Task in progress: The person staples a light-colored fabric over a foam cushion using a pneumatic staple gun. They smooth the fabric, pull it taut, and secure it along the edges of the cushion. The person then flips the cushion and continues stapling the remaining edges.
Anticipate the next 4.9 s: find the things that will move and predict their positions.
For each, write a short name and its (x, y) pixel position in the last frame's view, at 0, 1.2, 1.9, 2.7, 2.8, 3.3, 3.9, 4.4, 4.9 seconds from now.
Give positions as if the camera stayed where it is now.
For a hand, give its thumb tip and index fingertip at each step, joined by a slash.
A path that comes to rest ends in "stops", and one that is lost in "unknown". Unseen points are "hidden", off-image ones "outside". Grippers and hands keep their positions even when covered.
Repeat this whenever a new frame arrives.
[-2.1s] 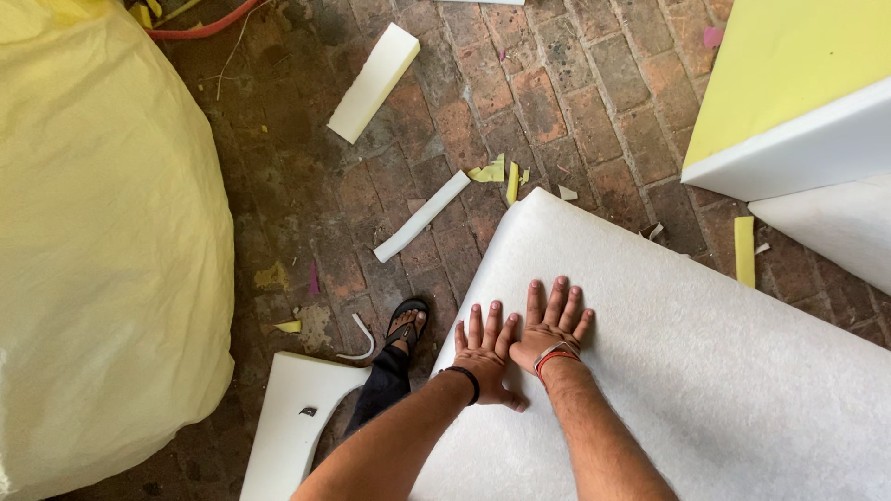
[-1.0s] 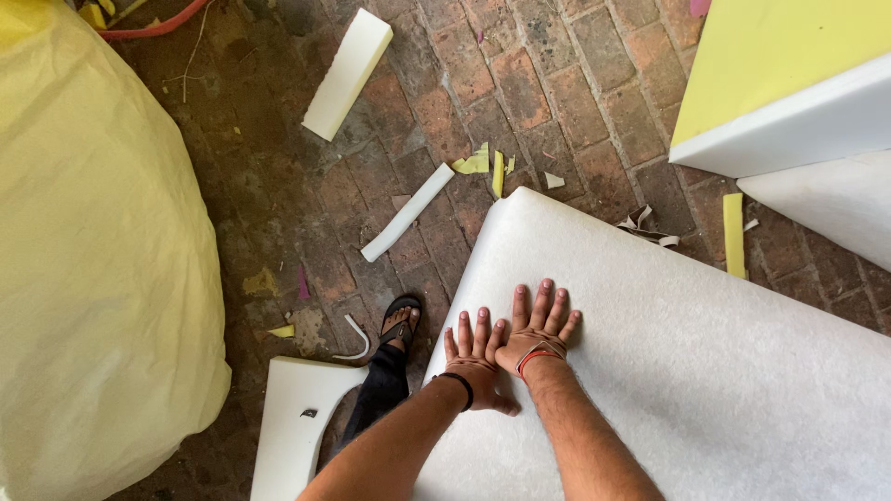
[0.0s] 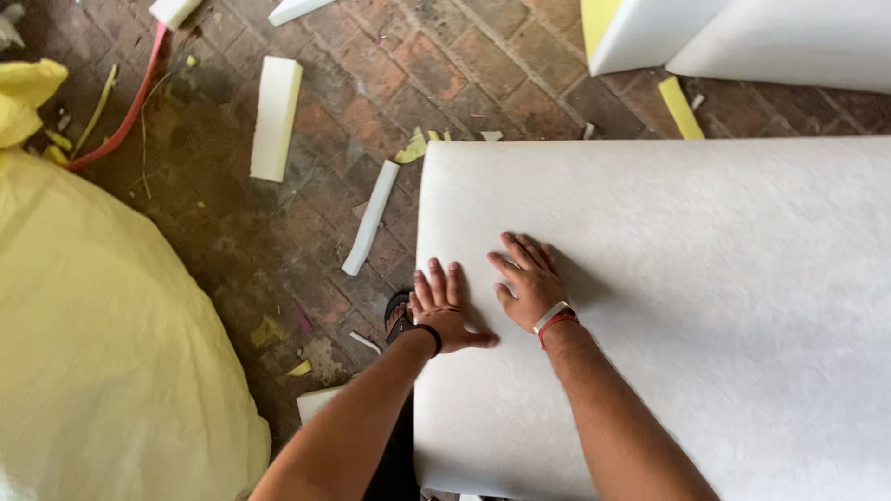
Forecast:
left hand: (496, 348)/(450, 265) (789, 361)/(784, 310) outside outside outside outside outside outside outside
right hand: (494, 284)/(486, 249) (887, 446)/outside outside outside outside outside outside outside outside

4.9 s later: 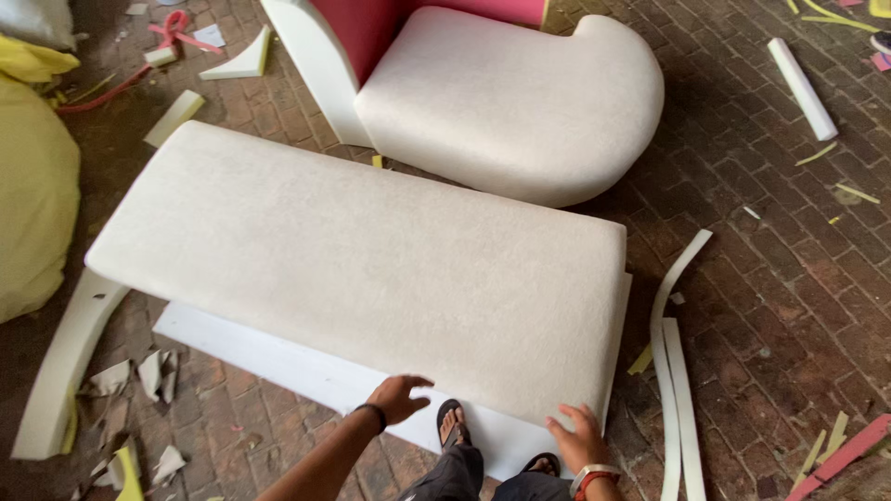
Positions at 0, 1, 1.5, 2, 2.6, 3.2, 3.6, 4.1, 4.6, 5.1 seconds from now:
left hand: (429, 403)/(431, 386) (318, 465)/(322, 436) outside (126, 498)/(145, 482) (147, 369)/(163, 361) (162, 292)/(177, 288) (153, 255)/(169, 253) (121, 230)/(140, 230) (131, 218)/(152, 219) (128, 248)/(134, 245)
right hand: (548, 417)/(560, 408) (523, 424)/(521, 408) (400, 447)/(406, 430) (328, 441)/(337, 428) (303, 320)/(313, 317) (299, 265)/(310, 266) (293, 245)/(307, 247) (250, 227)/(270, 232) (251, 245)/(281, 254) (260, 242)/(276, 257)

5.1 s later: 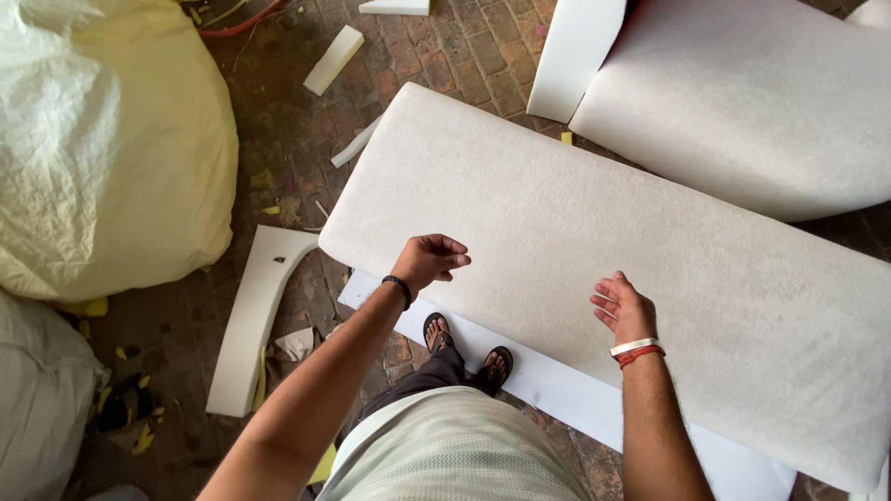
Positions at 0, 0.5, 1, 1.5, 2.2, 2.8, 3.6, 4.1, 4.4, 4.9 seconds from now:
cream fabric cushion cover: (613, 278) (613, 278) (613, 278) (613, 278) (613, 278) (499, 282) (508, 289) (515, 296) (514, 300) (515, 310)
left hand: (459, 257)/(463, 253) (402, 239)/(407, 245) (302, 203)/(313, 205) (329, 174)/(338, 180) (375, 181)/(381, 183) (387, 177)/(390, 174) (390, 166)/(392, 173) (424, 140)/(407, 134) stops
right hand: (618, 273)/(603, 281) (551, 251)/(551, 254) (432, 204)/(440, 210) (439, 193)/(446, 200) (434, 193)/(452, 202) (424, 134)/(448, 138) (456, 145)/(467, 146) stops

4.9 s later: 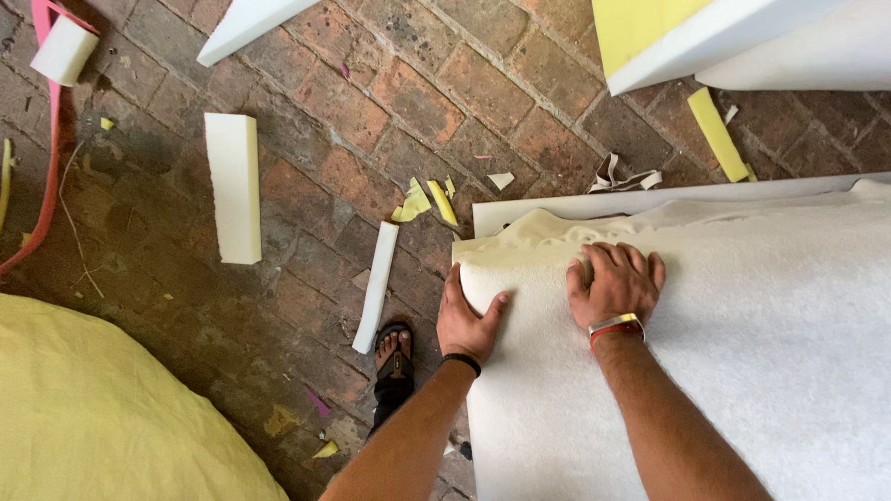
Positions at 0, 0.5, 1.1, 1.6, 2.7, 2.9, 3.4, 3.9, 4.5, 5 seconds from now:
cream fabric cushion cover: (703, 362) (690, 380) (694, 264) stops
left hand: (513, 291)/(454, 265) (546, 335)/(522, 287) (540, 341)/(519, 297) (586, 488)/(584, 445) outside/(653, 413) outside/(651, 413) outside/(642, 413) outside/(846, 419) outside outside
right hand: (575, 265)/(588, 249) (568, 249)/(583, 234) (590, 416)/(619, 377) (726, 483)/(738, 456) outside/(703, 412) outside/(701, 410) outside/(696, 411) (890, 451)/outside outside outside

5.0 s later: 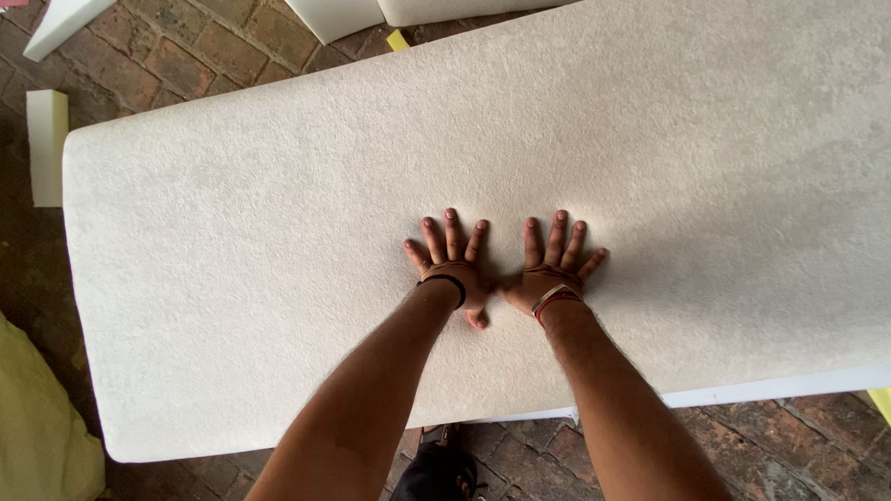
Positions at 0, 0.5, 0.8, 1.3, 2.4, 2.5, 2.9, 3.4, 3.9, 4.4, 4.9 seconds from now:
cream fabric cushion cover: (508, 230) (508, 230) (508, 230) (508, 230) (508, 230) (508, 230) (508, 230) (508, 230) (639, 176) (641, 177) (626, 191)
left hand: (484, 328)/(481, 223) (470, 317)/(464, 210) (660, 317)/(619, 206) (735, 304)/(676, 195) (716, 295)/(664, 208) (724, 261)/(686, 199) outside/(860, 37) (890, 7)/outside (875, 28)/outside (881, 27)/outside (876, 33)/outside
right hand: (479, 298)/(535, 222) (491, 297)/(517, 216) (680, 262)/(725, 182) (718, 265)/(768, 178) (721, 263)/(764, 186) (745, 258)/(778, 182) (873, 78)/outside (885, 11)/outside outside outside outside

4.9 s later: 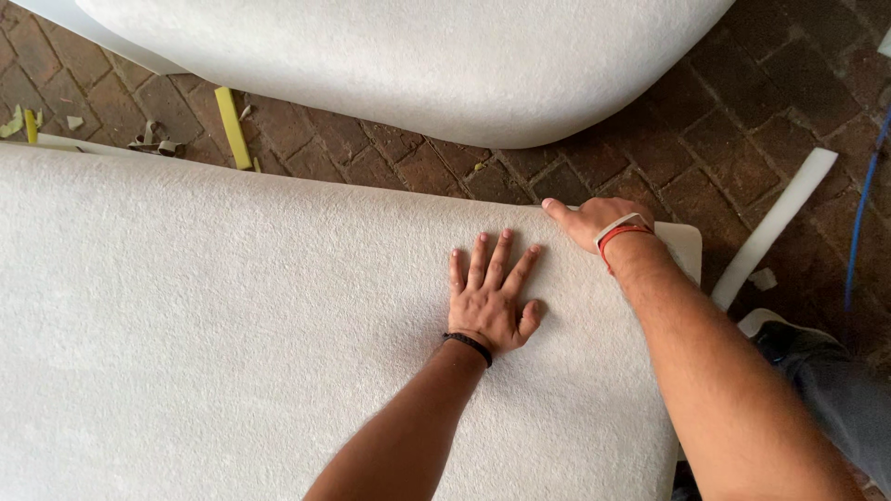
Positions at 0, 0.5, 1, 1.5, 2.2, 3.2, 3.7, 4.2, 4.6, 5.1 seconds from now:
cream fabric cushion cover: (313, 348) (308, 343) (315, 346) (186, 363) (186, 363) (186, 363) (186, 363) (186, 363) (186, 363) hidden
left hand: (535, 301)/(533, 246) (540, 305)/(535, 251) (541, 299)/(537, 242) (563, 304)/(557, 235) outside unknown
right hand: (550, 204)/(588, 241) (556, 318)/(597, 262) (576, 220)/(612, 187) (545, 359)/(601, 318) outside/(532, 498) unknown

